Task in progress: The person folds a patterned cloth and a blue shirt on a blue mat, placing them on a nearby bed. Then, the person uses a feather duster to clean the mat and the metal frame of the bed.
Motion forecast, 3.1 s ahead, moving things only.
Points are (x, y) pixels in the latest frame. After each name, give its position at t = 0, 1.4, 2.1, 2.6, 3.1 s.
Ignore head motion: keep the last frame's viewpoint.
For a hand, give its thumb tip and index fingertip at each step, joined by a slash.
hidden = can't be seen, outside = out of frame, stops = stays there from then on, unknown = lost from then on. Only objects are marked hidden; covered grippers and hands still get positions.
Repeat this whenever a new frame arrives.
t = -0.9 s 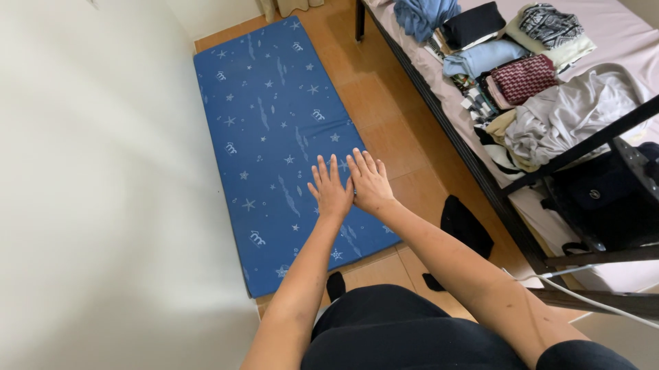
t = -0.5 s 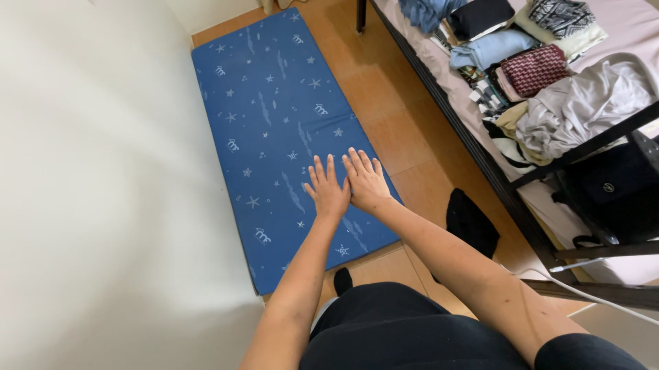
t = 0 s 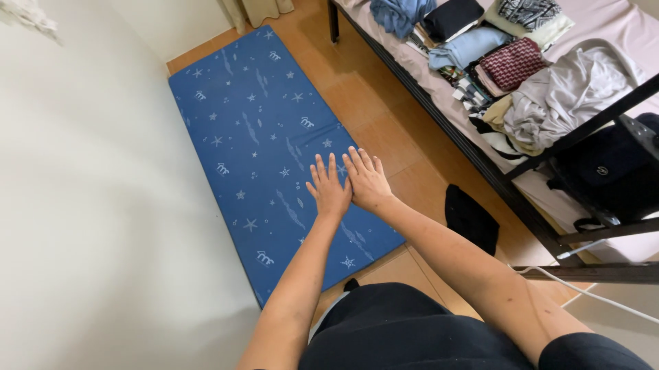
left hand: (349, 178)/(330, 155) (345, 137)/(327, 115) (328, 138)/(309, 115) (314, 136)/(293, 114) (314, 112)/(291, 96)
right hand: (348, 184)/(345, 155) (348, 150)/(337, 115) (329, 145)/(316, 112) (315, 142)/(301, 112) (319, 113)/(298, 93)

